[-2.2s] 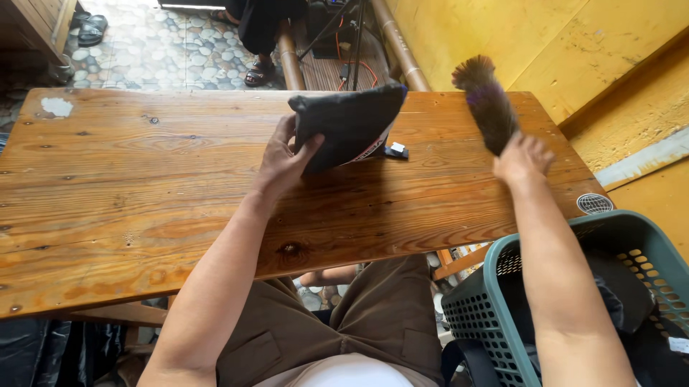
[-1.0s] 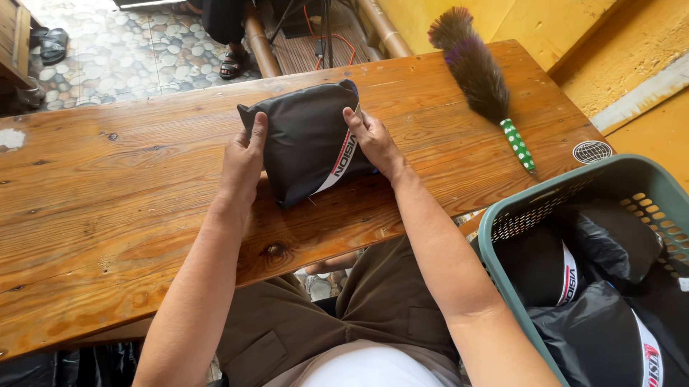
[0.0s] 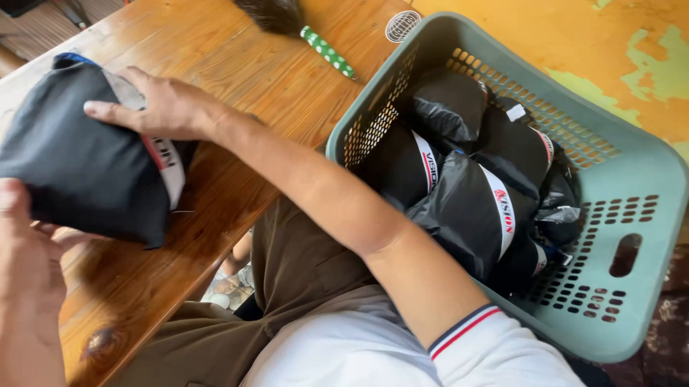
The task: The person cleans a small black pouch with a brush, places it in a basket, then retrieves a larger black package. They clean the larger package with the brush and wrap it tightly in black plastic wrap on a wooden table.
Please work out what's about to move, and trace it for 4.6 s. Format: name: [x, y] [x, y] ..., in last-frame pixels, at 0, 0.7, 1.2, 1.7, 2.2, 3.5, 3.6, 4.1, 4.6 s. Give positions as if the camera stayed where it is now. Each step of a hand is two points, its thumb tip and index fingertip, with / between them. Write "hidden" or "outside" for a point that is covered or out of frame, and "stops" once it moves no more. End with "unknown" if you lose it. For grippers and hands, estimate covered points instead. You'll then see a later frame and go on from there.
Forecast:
black pouch with VISION label: [91, 156] [388, 141] [379, 164] [361, 175] [296, 243] stops
left hand: [12, 184]/[31, 171] [389, 211]/[378, 173] [394, 225]/[379, 192] [401, 231]/[373, 196] [191, 233]/[162, 206] outside outside outside outside
right hand: [88, 110]/[112, 71] [402, 100]/[422, 94] [396, 130]/[411, 105] [389, 126]/[407, 106] [249, 155]/[236, 122] outside outside outside outside

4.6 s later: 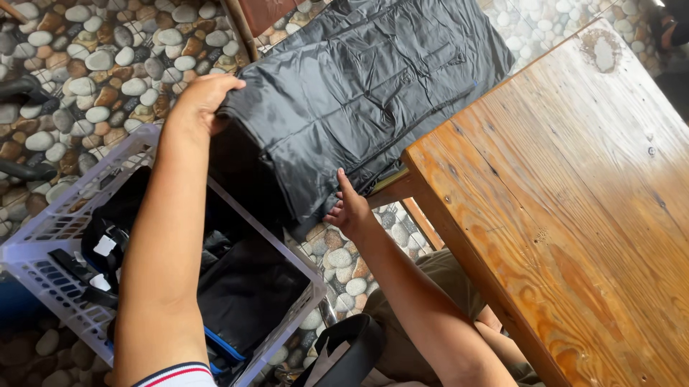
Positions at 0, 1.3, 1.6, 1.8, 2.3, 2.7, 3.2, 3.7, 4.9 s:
feather duster with green dotted handle: outside outside outside outside outside outside outside outside [594, 317]
large folded black plastic garment: [361, 102] [270, 174] [262, 188] [235, 237] [621, 284] outside outside outside outside
left hand: [243, 82]/[236, 73] [103, 215]/[96, 190] unknown
right hand: [338, 171]/[339, 193] [349, 176]/[374, 173] [329, 168]/[353, 155] [328, 142]/[345, 94] outside outside outside outside outside

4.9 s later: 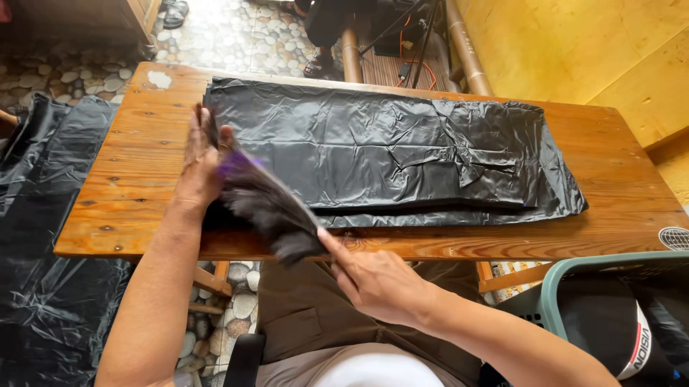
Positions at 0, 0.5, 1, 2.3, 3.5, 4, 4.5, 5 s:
feather duster with green dotted handle: [278, 215] [402, 162] [397, 190] [424, 157] [562, 189] [458, 198] [459, 207] [380, 202]
large folded black plastic garment: [382, 156] [382, 156] [382, 156] [382, 156] [380, 155] [366, 150] [371, 144] [380, 140]
left hand: [225, 127]/[204, 105] [246, 149]/[227, 128] [245, 152]/[227, 129] [231, 133]/[210, 117] [339, 154]/[342, 162] [358, 73]/[359, 62] [375, 73]/[367, 68] [378, 82]/[366, 92]
right hand: [343, 267]/[330, 219] [446, 227]/[442, 200] [466, 254]/[459, 218] [466, 233]/[464, 204] [569, 249]/[567, 245] [521, 291]/[509, 270] [482, 273]/[475, 251] [383, 262]/[380, 239]

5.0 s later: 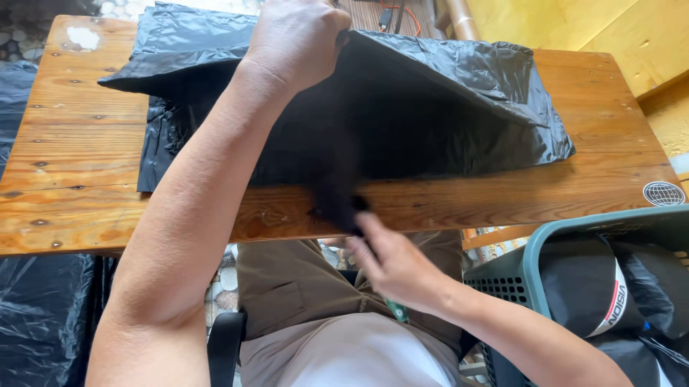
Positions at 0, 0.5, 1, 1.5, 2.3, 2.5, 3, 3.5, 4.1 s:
feather duster with green dotted handle: [339, 183] [385, 172] [521, 166] [413, 154] [615, 99] [608, 87] stops
large folded black plastic garment: [350, 102] [340, 96] [342, 101] [344, 104] [344, 104] [348, 105] [353, 107] [352, 119] [342, 111]
left hand: [341, 32]/[327, 45] [319, 55]/[313, 62] [323, 98]/[314, 109] [295, 164]/[292, 131] [197, 84]/[156, 68] [186, 75]/[136, 65] [198, 71]/[171, 82] [185, 75]/[168, 75] [159, 81]/[158, 62]
right hand: [353, 242]/[352, 215] [415, 226]/[415, 199] [543, 232]/[539, 234] [430, 238]/[421, 202] [615, 159]/[621, 137] [607, 143]/[612, 123] [536, 84]/[571, 81] [523, 103]/[524, 106] [523, 112]/[526, 101]

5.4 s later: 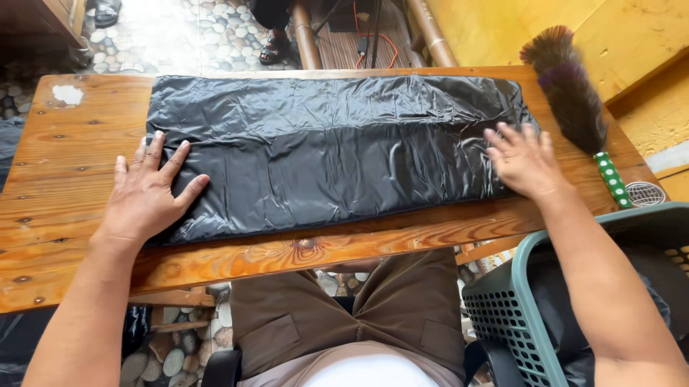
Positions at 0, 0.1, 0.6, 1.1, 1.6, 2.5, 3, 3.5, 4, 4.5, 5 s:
feather duster with green dotted handle: [578, 110] [578, 110] [569, 103] [346, 193] [198, 220] [297, 207] [348, 212] [218, 265] [275, 207] [263, 224] [455, 181]
left hand: [205, 179]/[186, 143] [196, 172]/[176, 139] [182, 166]/[163, 140] [176, 160]/[164, 141] [167, 167]/[162, 138] [175, 169]/[146, 141] [177, 170]/[151, 145] [161, 169]/[134, 136] [188, 182]/[170, 151] stops
right hand: [490, 151]/[487, 130] [526, 148]/[535, 127] [597, 155]/[603, 144] [373, 273]/[369, 226] [284, 293]/[275, 248] [373, 260]/[364, 237] [385, 274]/[378, 242] [320, 296]/[305, 258] [368, 265]/[357, 231] [346, 277]/[339, 239] [485, 187]/[489, 167]

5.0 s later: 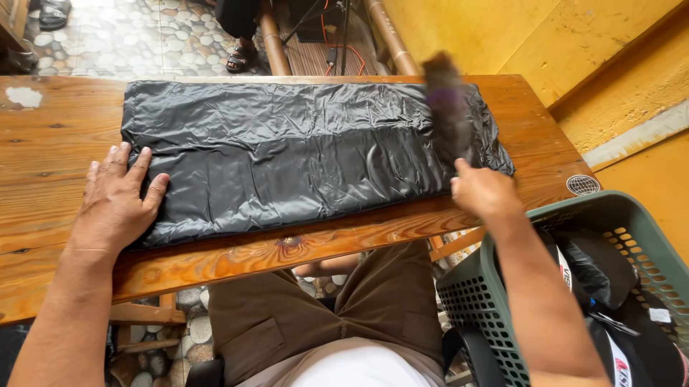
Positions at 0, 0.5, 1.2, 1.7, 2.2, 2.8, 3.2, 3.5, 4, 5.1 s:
feather duster with green dotted handle: [450, 124] [525, 102] [494, 84] stops
large folded black plastic garment: [318, 154] [318, 154] [323, 149] [314, 154] [310, 157] [306, 144] [302, 54] [317, 176] [314, 171] [296, 168]
left hand: [165, 180]/[147, 151] [163, 181]/[146, 151] [154, 133]/[119, 158] [157, 131]/[134, 151] [126, 130]/[128, 142] [115, 115]/[113, 104] [44, 59]/outside [82, 233]/[87, 215] [69, 259]/[127, 215] [114, 253]/[129, 225]
right hand: [454, 176]/[456, 158] [529, 158]/[532, 140] [463, 110]/[478, 125] [465, 116]/[467, 118] [465, 118]/[464, 120] [470, 117]/[469, 102] [529, 58]/[542, 49] [520, 143]/[503, 133] [541, 124]/[539, 104] [399, 196]/[373, 184]

